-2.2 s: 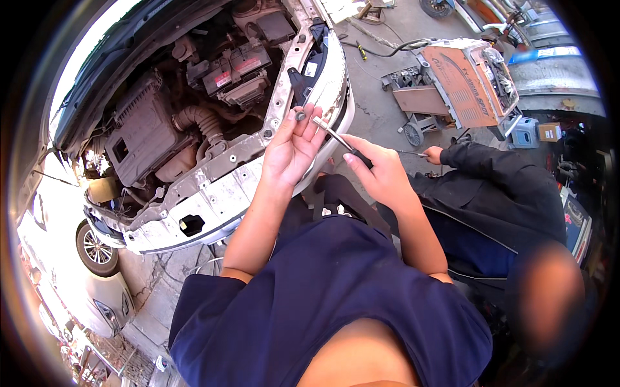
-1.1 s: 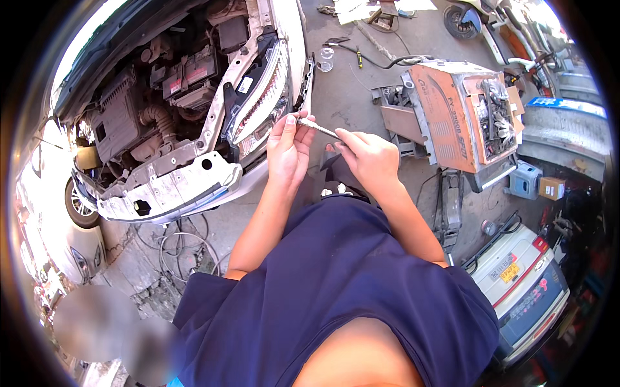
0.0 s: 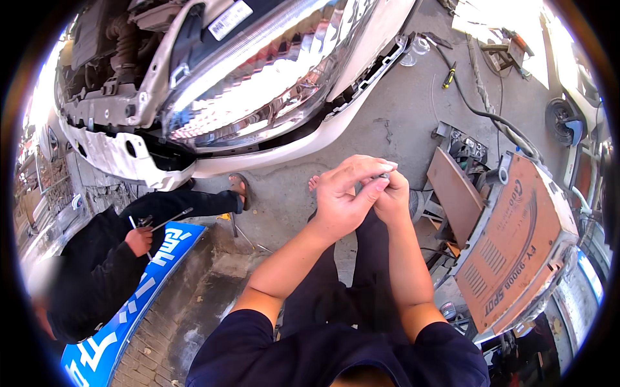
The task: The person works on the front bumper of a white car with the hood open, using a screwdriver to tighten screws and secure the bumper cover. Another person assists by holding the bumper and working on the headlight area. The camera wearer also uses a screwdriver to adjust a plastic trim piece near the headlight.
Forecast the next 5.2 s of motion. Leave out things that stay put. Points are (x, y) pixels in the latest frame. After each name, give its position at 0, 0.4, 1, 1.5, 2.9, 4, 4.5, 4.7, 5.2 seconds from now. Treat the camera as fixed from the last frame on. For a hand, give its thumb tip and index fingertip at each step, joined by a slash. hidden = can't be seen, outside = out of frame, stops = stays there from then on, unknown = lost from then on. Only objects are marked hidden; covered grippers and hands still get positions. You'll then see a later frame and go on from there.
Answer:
black-handled socket screwdriver: (373, 179) (365, 206) (360, 232) (368, 151) (392, 107) (380, 101) (379, 119) (365, 124) (367, 146)
metal screw with washer: (385, 176) (372, 192) (346, 211) (363, 149) (366, 93) (356, 100) (356, 98) (347, 102) (366, 139)
white front bumper cover: (305, 145) (305, 145) (305, 145) (305, 145) (327, 118) (332, 127) (344, 122) (324, 155) (324, 155)
left hand: (382, 181)/(386, 169) (372, 195)/(372, 186) (347, 217)/(346, 207) (363, 157)/(361, 143) (348, 117)/(336, 114) (353, 132)/(337, 123) (367, 125)/(333, 108) (379, 138)/(353, 115) (371, 143)/(371, 143)
right hand: (363, 181)/(364, 169) (357, 198)/(360, 190) (355, 241)/(363, 227) (364, 159)/(361, 144) (399, 116)/(399, 106) (394, 109)/(396, 103) (388, 133)/(383, 122) (371, 141)/(366, 128) (376, 157)/(383, 131)

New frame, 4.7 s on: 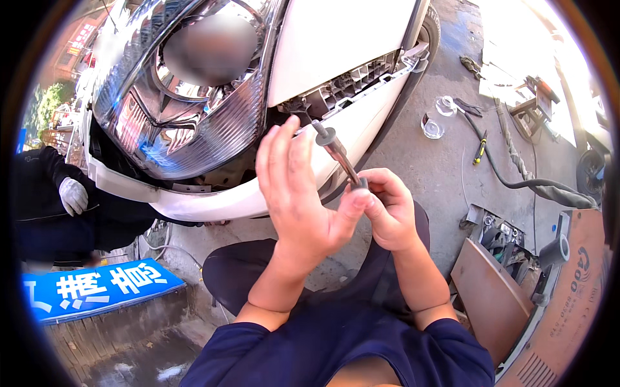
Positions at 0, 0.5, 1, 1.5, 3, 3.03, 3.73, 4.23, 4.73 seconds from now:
black-handled socket screwdriver: (351, 172) (341, 199) (407, 150) (395, 113) (375, 130) (374, 130) (360, 119) stops
metal screw with washer: (323, 134) (338, 183) (419, 94) (349, 45) (336, 118) (337, 118) (325, 111) (312, 114) (309, 119)
white front bumper cover: (254, 196) (254, 196) (247, 207) (269, 216) (329, 180) (330, 180) (332, 187) (338, 172) (306, 192)
left hand: (361, 180)/(317, 138) (351, 195)/(355, 200) (351, 154)/(318, 120) (354, 167)/(322, 151) (365, 189)/(318, 165) (365, 190)/(318, 165) (363, 201)/(317, 172) (356, 186)/(316, 156) (314, 161)/(318, 162)
right hand: (358, 200)/(354, 180) (352, 217)/(367, 167) (394, 182)/(386, 169) (409, 145)/(402, 140) (387, 136)/(404, 146) (387, 136)/(404, 145) (380, 130)/(396, 120) (373, 116)/(385, 104) (374, 118)/(386, 108)

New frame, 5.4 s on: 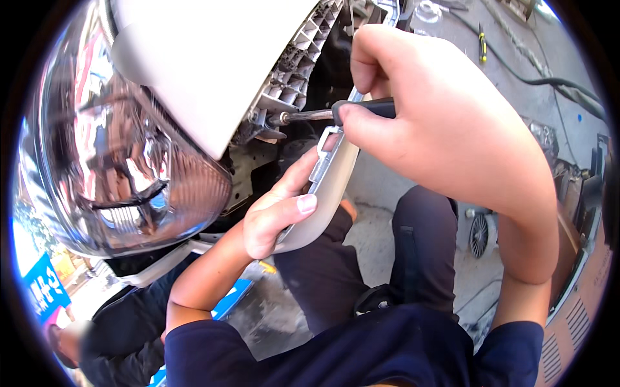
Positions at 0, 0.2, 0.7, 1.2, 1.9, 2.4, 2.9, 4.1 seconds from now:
black-handled socket screwdriver: (335, 113) (329, 116) (327, 138) (328, 140) (346, 139) (379, 162) (384, 215) (95, 57)
metal screw with washer: (271, 120) (275, 102) (291, 94) (292, 97) (280, 99) (272, 128) hidden hidden
white front bumper cover: (325, 203) (317, 190) (331, 188) (329, 194) (333, 184) (333, 181) (330, 157) (326, 193)
left hand: (318, 200)/(331, 144) (297, 188)/(320, 153) (321, 200)/(332, 160) (324, 203)/(334, 158) (324, 196)/(338, 162) (324, 196)/(336, 156) (305, 193)/(310, 185) (353, 161)/(363, 170)
right hand: (348, 109)/(375, 90) (370, 88)/(379, 82) (380, 101)/(399, 134) (378, 107)/(393, 122) (395, 118)/(394, 110) (449, 129)/(433, 121) (440, 196)/(433, 186) (126, 11)/outside

